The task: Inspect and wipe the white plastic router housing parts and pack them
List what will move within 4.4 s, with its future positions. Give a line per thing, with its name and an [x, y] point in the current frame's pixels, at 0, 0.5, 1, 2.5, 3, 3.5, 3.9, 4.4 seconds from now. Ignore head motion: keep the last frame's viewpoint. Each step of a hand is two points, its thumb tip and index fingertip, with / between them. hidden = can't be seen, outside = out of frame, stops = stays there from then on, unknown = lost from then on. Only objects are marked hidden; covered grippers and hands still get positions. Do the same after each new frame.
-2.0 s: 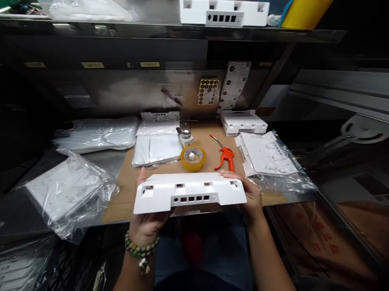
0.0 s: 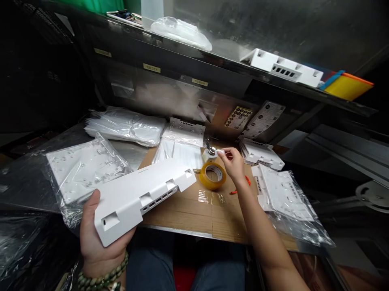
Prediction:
white plastic router housing: [145, 196] [168, 188] [167, 183] [187, 208] [196, 211] [200, 212] [205, 210] [220, 209]
small white wiping pad: [220, 153] [214, 150] [197, 177] [241, 196] [243, 199] [247, 201] [267, 201] [264, 198]
left hand: [99, 195]/[114, 180] [128, 184]/[142, 173] [142, 176]/[154, 164] [119, 205]/[153, 189] [138, 207]/[169, 193] [145, 206]/[175, 194] [179, 209]/[174, 200] [198, 221]/[200, 215]
right hand: [219, 152]/[220, 152] [215, 151]/[213, 149] [200, 178]/[198, 171] [242, 198]/[235, 192] [243, 200]/[234, 193] [246, 203]/[239, 197] [268, 205]/[265, 199] [265, 200]/[260, 197]

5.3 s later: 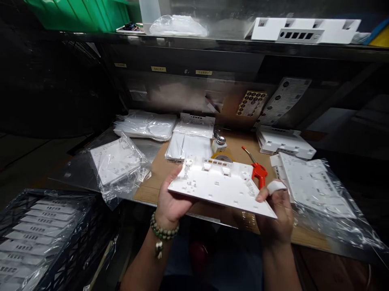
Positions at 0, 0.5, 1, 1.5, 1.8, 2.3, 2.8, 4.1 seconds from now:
white plastic router housing: [221, 186] [232, 178] [220, 169] [219, 172] [206, 167] [183, 168] [175, 167] [189, 196]
small white wiping pad: [275, 187] [291, 179] [219, 200] [191, 208] [218, 197] [194, 206] [197, 205] [249, 172]
left hand: [181, 167]/[198, 162] [191, 167]/[204, 156] [190, 162]/[201, 153] [188, 163]/[208, 159] [177, 160]/[191, 153] [169, 161]/[157, 151] [160, 164]/[143, 153] [158, 183]/[165, 168]
right hand: [279, 191]/[273, 185] [295, 182]/[291, 175] [219, 206]/[225, 198] [197, 215]/[195, 209] [217, 203]/[219, 199] [203, 212]/[198, 204] [206, 208]/[200, 203] [251, 176]/[250, 170]

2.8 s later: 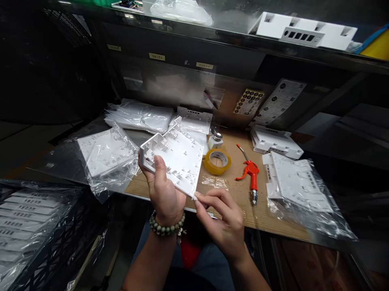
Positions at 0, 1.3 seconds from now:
white plastic router housing: [174, 158] [186, 189]
small white wiping pad: [195, 197] [245, 167]
left hand: [159, 155]/[140, 143] [154, 175]/[162, 159]
right hand: [203, 200]/[198, 195] [247, 170]/[247, 165]

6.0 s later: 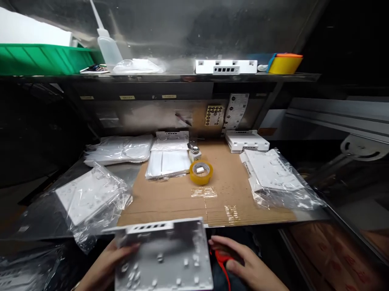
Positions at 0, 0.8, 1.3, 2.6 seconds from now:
white plastic router housing: hidden [250, 189] [244, 191] [194, 186]
orange air blow gun: [222, 258] [229, 251] [229, 251] hidden
right hand: [223, 264]/[216, 239] [289, 199]/[272, 190] [267, 198]/[255, 193] [203, 204]/[202, 188]

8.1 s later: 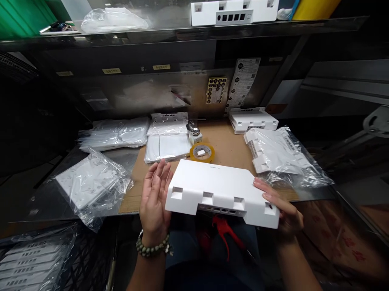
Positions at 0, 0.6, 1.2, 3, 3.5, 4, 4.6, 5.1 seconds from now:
white plastic router housing: [220, 192] [203, 183] [201, 187] [205, 191] [203, 189] [215, 187] [158, 192] [137, 186]
left hand: [154, 175]/[157, 165] [139, 195]/[163, 174] [134, 203]/[158, 176] [159, 171]/[157, 157] [171, 175]/[170, 172] [187, 193]/[186, 192] [125, 194]/[135, 182] [104, 192]/[111, 177]
right hand: [267, 208]/[267, 199] [260, 200]/[247, 186] [257, 206]/[246, 190] [257, 209]/[251, 195] [251, 206]/[248, 192] [256, 190]/[256, 183] [206, 177]/[199, 171] [197, 149]/[199, 150]

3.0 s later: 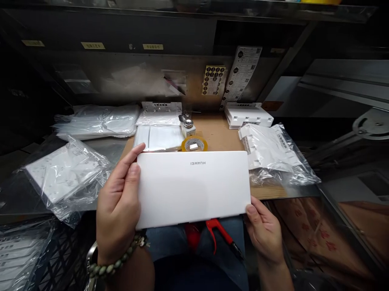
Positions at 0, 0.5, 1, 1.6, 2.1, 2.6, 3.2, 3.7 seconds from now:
white plastic router housing: [193, 188] [192, 184] [204, 183] [143, 186] [120, 180] [123, 174] [126, 166] [138, 163]
small white wiping pad: [194, 146] [194, 146] [194, 146] [194, 146] [190, 145] [189, 121] [135, 169] [122, 208]
left hand: [140, 164]/[140, 148] [156, 169]/[156, 166] [173, 190]/[171, 189] [105, 188]/[117, 175] [79, 185]/[90, 168] [90, 178]/[99, 163] [106, 167]/[118, 153] [119, 166]/[134, 151]
right hand: [246, 207]/[241, 192] [241, 204]/[238, 189] [247, 187]/[247, 180] [196, 173]/[189, 165] [189, 143]/[191, 143] [189, 120]/[188, 121] [139, 168]/[134, 164] [130, 208]/[124, 206]

